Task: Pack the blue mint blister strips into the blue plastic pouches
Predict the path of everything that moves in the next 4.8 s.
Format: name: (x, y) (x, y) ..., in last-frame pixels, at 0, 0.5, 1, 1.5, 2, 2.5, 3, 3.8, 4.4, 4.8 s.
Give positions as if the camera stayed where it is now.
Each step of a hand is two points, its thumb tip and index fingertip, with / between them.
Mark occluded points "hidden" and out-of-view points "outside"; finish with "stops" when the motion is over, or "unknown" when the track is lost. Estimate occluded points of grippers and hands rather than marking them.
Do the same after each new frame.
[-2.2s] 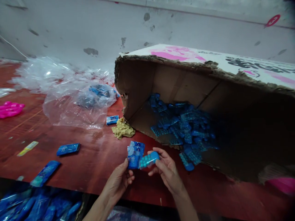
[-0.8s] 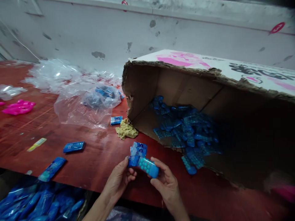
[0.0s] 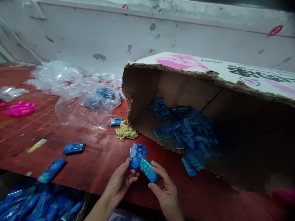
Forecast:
blue mint blister strip: (148, 170) (147, 170) (148, 169) (148, 166) (147, 168) (146, 170) (138, 171) (142, 171) (132, 168) (69, 150)
blue plastic pouch: (135, 163) (134, 161) (133, 161) (133, 162) (134, 161) (135, 161) (135, 165) (141, 169) (131, 167) (69, 150)
left hand: (132, 160)/(134, 162) (131, 159)/(132, 158) (130, 159)/(129, 162) (130, 158)/(132, 160) (130, 159)/(133, 160) (132, 159)/(132, 162) (136, 162)/(137, 163) (142, 169)/(147, 169) (136, 167)/(137, 164) (82, 157)/(75, 155)
right hand: (151, 184)/(154, 170) (150, 185)/(153, 171) (153, 181)/(154, 165) (155, 176)/(156, 163) (150, 181)/(153, 167) (149, 182)/(152, 167) (142, 181)/(143, 166) (149, 181)/(146, 159) (144, 172)/(142, 156) (143, 154)/(141, 150)

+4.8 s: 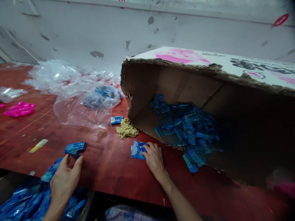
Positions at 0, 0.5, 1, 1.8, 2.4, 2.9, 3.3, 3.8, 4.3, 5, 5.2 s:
blue mint blister strip: (190, 163) (190, 163) (190, 163) (190, 163) (190, 163) (190, 163) (190, 163) (163, 161) (153, 168) (147, 170) (144, 167)
blue plastic pouch: (139, 150) (137, 152) (139, 163) (144, 165) (139, 165) (143, 167) (140, 164) (138, 163) (139, 163) (139, 164) (137, 162)
left hand: (83, 156)/(77, 154) (138, 158)/(136, 155) (140, 158)/(140, 161) (145, 162)/(144, 165) (137, 160)/(137, 165) (141, 163)/(141, 169) (138, 162)/(138, 168) (136, 162)/(136, 166) (135, 161)/(136, 166) (137, 160)/(138, 164) (138, 160)/(139, 161)
right hand: (145, 151)/(142, 148) (144, 155)/(140, 155) (142, 159)/(140, 162) (150, 161)/(152, 171) (178, 160)/(175, 157) (150, 167)/(150, 156) (176, 161)/(173, 155) (163, 165)/(161, 158) (153, 173)/(150, 163) (149, 175)/(146, 167) (145, 174)/(143, 166)

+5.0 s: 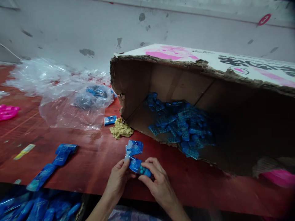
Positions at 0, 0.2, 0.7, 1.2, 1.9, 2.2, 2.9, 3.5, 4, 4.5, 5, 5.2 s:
blue mint blister strip: (142, 169) (139, 167) (138, 169) (138, 171) (135, 166) (134, 166) (136, 170) (137, 169) (104, 163) (73, 157) stops
blue plastic pouch: (134, 164) (132, 162) (134, 164) (136, 168) (134, 164) (133, 165) (136, 169) (136, 168) (104, 162) (73, 157) stops
blue plastic pouch: hidden hidden hidden hidden hidden hidden hidden hidden (134, 149) (132, 149) (131, 153) (129, 157)
left hand: (131, 160)/(133, 164) (133, 160)/(134, 161) (133, 162)/(138, 160) (136, 168)/(142, 165) (136, 162)/(140, 161) (133, 162)/(132, 161) (135, 164)/(139, 163) (136, 165)/(141, 162) unknown
right hand: (143, 175)/(141, 167) (140, 174)/(138, 166) (140, 177)/(144, 156) (142, 186)/(142, 157) (138, 174)/(141, 157) (138, 177)/(140, 162) (134, 184)/(143, 156) (136, 184)/(141, 156) (140, 151)/(138, 145) (138, 147)/(137, 147) (138, 156)/(136, 159) (136, 159)/(135, 153)

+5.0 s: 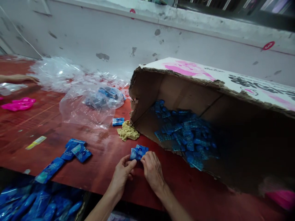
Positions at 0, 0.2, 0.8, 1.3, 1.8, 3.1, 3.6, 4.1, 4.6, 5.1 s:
blue mint blister strip: (160, 136) (160, 136) (160, 136) (160, 136) (158, 135) (152, 166) (152, 167) (144, 171) (145, 174) (146, 174)
blue plastic pouch: (137, 155) (136, 158) (139, 162) (142, 163) (138, 166) (137, 165) (137, 166) (137, 164) (143, 170) (145, 172)
left hand: (136, 159)/(132, 157) (137, 161)/(137, 162) (142, 159)/(141, 162) (144, 160)/(141, 165) (136, 162)/(135, 167) (135, 162)/(135, 167) (136, 162)/(135, 167) (140, 163)/(139, 166) (141, 168)/(145, 166) (145, 171)/(149, 169)
right hand: (144, 158)/(142, 161) (142, 162)/(142, 156) (144, 159)/(143, 164) (150, 157)/(148, 167) (154, 136)/(155, 131) (154, 173)/(159, 159) (154, 174)/(159, 162) (146, 180)/(150, 170) (148, 183)/(152, 161) (152, 183)/(149, 160)

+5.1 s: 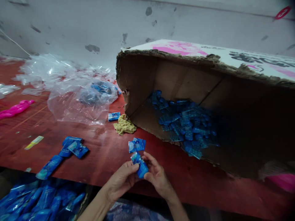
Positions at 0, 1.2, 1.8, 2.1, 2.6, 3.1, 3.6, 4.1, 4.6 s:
blue mint blister strip: (141, 167) hidden (89, 157) stops
blue plastic pouch: (139, 165) hidden (89, 157) stops
blue plastic pouch: hidden (134, 146) (134, 146) (135, 147) (136, 154) (136, 156) (129, 156) (135, 155) (136, 155)
right hand: (146, 175)/(144, 153) (139, 145)/(138, 145) (140, 144)/(140, 145) (142, 146)/(142, 148) (143, 153)/(142, 153) (142, 146)/(139, 153) (144, 145)/(144, 138) (139, 151)/(139, 156) (141, 150)/(141, 158)

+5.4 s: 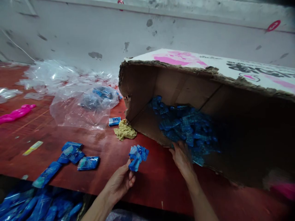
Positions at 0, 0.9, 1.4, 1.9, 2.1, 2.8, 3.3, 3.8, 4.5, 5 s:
blue plastic pouch: (135, 164) (139, 164) (140, 170) (141, 175) (142, 172) (141, 170) (136, 168) (136, 169) (133, 167) (133, 169)
blue mint blister strip: (174, 147) (175, 156) (175, 156) (175, 156) (175, 156) (175, 156) (161, 160) (152, 172) (150, 173) (146, 176)
left hand: (132, 161)/(131, 166) (135, 160)/(135, 165) (137, 163)/(136, 169) (137, 165)/(136, 171) (137, 165)/(135, 172) (137, 164)/(136, 170) (132, 162)/(131, 167) (132, 162)/(132, 167) (129, 163)/(129, 167) (129, 164)/(129, 168)
right hand: (172, 148)/(172, 144) (143, 165)/(144, 154) (143, 167)/(145, 152) (137, 173)/(140, 156) (139, 170)/(140, 155) (142, 170)/(137, 165) (162, 162)/(160, 154) (151, 176)/(146, 168) (148, 176)/(148, 164) (147, 180)/(144, 168)

